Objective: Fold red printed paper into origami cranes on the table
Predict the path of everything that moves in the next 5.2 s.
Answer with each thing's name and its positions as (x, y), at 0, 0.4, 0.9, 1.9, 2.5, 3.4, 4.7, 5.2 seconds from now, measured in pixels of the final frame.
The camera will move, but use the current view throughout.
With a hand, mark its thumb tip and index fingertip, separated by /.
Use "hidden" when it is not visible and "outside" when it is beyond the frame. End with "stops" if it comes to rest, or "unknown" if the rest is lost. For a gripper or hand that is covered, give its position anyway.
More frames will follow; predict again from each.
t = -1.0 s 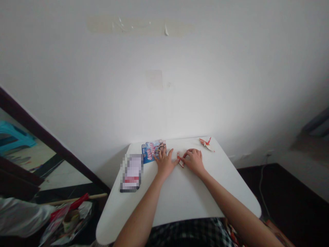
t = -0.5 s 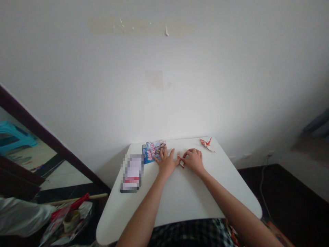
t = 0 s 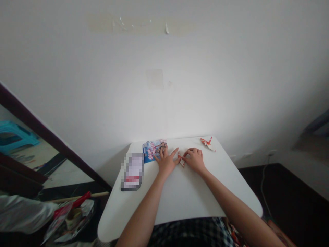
red and white origami crane: (182, 160) (182, 160) (182, 160) (182, 160) (182, 159) (187, 154) (185, 156) (184, 157)
left hand: (180, 158)/(177, 148) (180, 158)/(178, 149) (180, 158)/(178, 148) (180, 158)/(176, 150) (180, 158)/(179, 153) (178, 156)/(179, 149) (180, 156)/(180, 154) (180, 156)/(180, 156)
right hand: (183, 157)/(184, 156) (184, 158)/(184, 156) (183, 158)/(184, 157) (184, 158)/(184, 156) (185, 158)/(183, 155) (189, 150)/(189, 150) (187, 152)/(186, 152) (185, 154)/(184, 152)

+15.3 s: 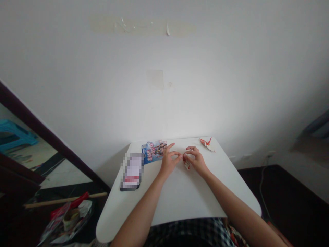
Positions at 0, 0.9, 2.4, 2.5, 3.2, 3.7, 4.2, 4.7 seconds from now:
red and white origami crane: (186, 161) (186, 160) (178, 153) (177, 153) (182, 151) (181, 157) stops
left hand: (180, 156)/(181, 157) (180, 156)/(181, 156) (174, 151)/(174, 152) (174, 151)/(174, 152) (173, 152)/(175, 149) (177, 156)/(177, 157) (178, 156)/(177, 159) (179, 157)/(180, 159)

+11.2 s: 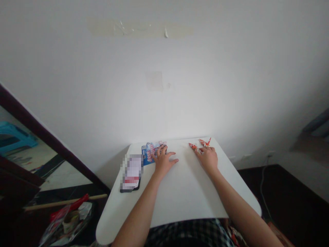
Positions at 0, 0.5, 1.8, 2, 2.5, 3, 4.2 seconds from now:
left hand: (177, 160)/(175, 155) (177, 161)/(175, 156) (175, 160)/(174, 155) (172, 158)/(170, 151) (167, 156)/(162, 150) (163, 155)/(165, 155) (171, 155)/(170, 155)
right hand: (196, 151)/(199, 151) (199, 149)/(203, 149) (185, 161)/(181, 154) (185, 161)/(182, 155) stops

